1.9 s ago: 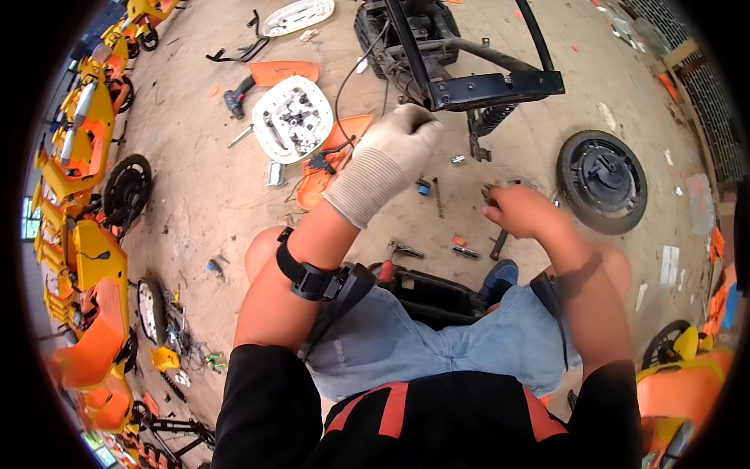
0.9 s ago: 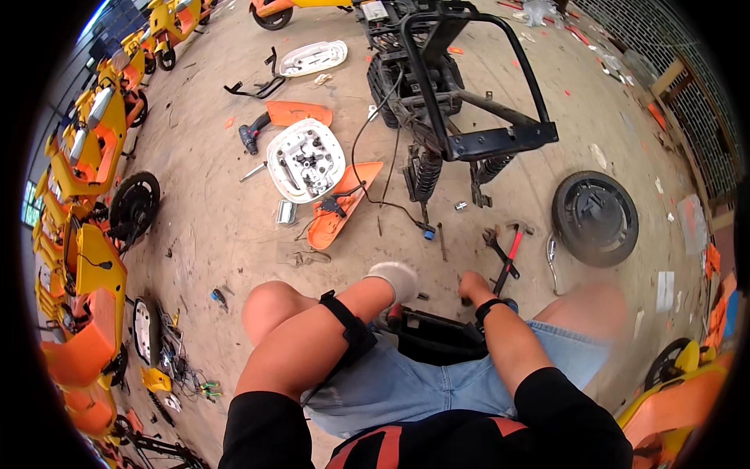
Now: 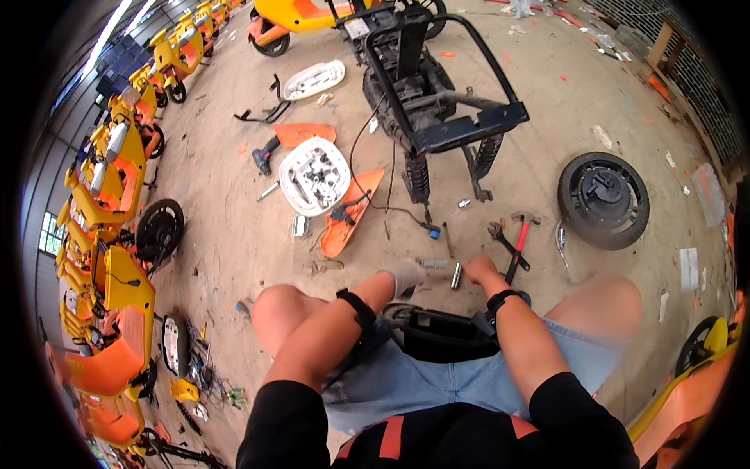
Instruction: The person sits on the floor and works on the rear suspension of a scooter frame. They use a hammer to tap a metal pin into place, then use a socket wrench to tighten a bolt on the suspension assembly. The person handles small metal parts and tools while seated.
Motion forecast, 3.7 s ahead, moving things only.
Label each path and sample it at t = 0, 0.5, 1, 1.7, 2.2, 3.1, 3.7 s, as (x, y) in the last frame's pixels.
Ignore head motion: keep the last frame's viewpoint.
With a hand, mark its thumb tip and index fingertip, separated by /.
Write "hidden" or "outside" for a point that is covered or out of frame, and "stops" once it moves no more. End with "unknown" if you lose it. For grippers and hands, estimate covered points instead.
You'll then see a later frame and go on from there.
ratchet wrench with red handle: (420, 272) (421, 251) (364, 242) (366, 215) (370, 212) (381, 221) (385, 232)
long chrome socket: (456, 277) (438, 268) hidden hidden hidden (422, 268) (422, 268)
short chrome socket: (464, 203) (464, 203) (464, 203) (464, 203) (456, 195) (439, 178) (429, 154)
left hand: (415, 290)/(414, 285) (432, 275)/(414, 263) (372, 211)/(374, 218) (377, 202)/(382, 215) (382, 203)/(384, 217) (386, 208)/(387, 216) (383, 209)/(386, 215)
right hand: (462, 263)/(468, 272) (412, 235)/(415, 242) (454, 233)/(458, 233) (472, 215)/(462, 200) (469, 216)/(463, 208) (447, 169)/(440, 176) (441, 146)/(433, 149)

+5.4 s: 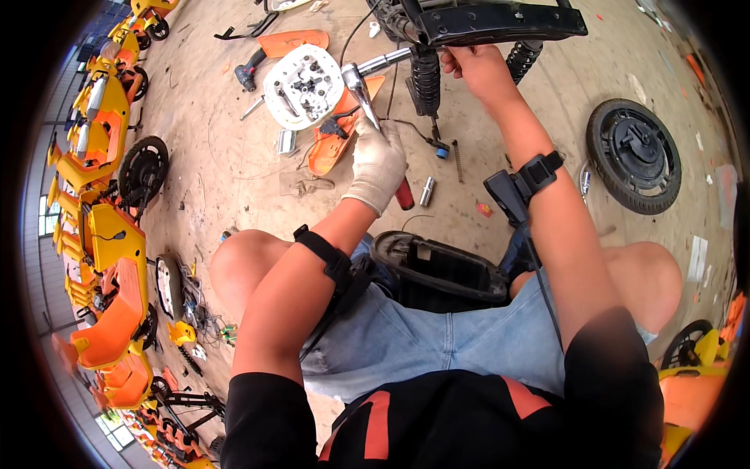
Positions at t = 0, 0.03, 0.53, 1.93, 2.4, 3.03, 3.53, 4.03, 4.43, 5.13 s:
ratchet wrench with red handle: (377, 135) (377, 134) (376, 138) (396, 133) (389, 136) (388, 140) (393, 142) (380, 139) stops
left hand: (388, 124)/(375, 128) (386, 121)/(373, 124) (386, 115)/(375, 127) (403, 153)/(396, 155) (395, 121)/(390, 128) (413, 147)/(411, 165) (425, 156)/(419, 165) (412, 158)/(404, 168) (409, 158)/(400, 171) (414, 153)/(403, 167)
right hand: (447, 41)/(440, 51) (448, 41)/(442, 51) (444, 38)/(441, 54) outside/(453, 25) (405, 14)/(456, 40) (413, 37)/(450, 38) (420, 35)/(460, 50) (414, 36)/(446, 35) (405, 17)/(440, 21) (407, 2)/(451, 16)

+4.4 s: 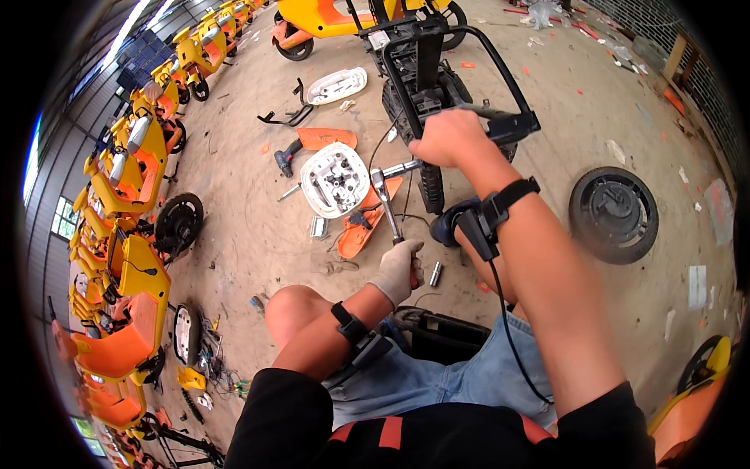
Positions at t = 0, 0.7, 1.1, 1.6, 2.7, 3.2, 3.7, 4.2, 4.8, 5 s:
right hand: (417, 143)/(439, 141) (418, 133)/(446, 139) (415, 122)/(443, 132) (417, 126)/(446, 133) (411, 139)/(441, 147) (419, 131)/(447, 142) stops

